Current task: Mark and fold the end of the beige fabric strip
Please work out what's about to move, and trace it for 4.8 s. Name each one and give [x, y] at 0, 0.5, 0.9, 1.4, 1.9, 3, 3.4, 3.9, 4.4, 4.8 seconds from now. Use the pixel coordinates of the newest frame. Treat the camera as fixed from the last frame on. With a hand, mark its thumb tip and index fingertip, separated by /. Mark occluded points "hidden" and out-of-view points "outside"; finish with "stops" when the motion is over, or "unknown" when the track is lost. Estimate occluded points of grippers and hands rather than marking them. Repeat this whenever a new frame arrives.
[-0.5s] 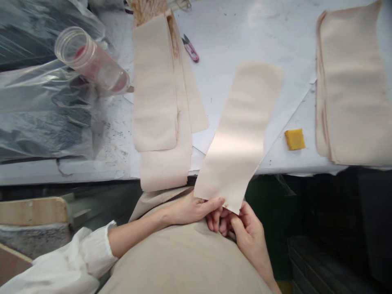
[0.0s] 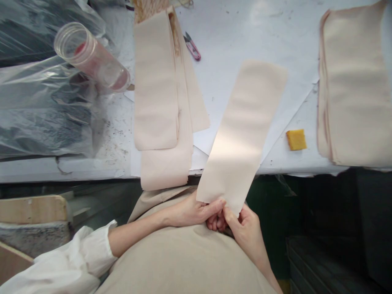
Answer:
left hand: [231, 201]/[220, 226] [228, 202]/[221, 226] [227, 201]/[221, 226] [227, 202]/[221, 224] [226, 198]/[218, 222] [225, 196]/[216, 222] [224, 196]/[213, 219] [225, 199]/[215, 224] [223, 198]/[212, 218] [227, 206]/[215, 225]
right hand: [221, 202]/[222, 214] [222, 204]/[220, 217] [220, 203]/[220, 215] [222, 206]/[219, 214] [222, 206]/[222, 220] [225, 203]/[215, 220] [226, 206]/[213, 216] [222, 203]/[213, 222] [225, 206]/[211, 216] [227, 206]/[223, 216]

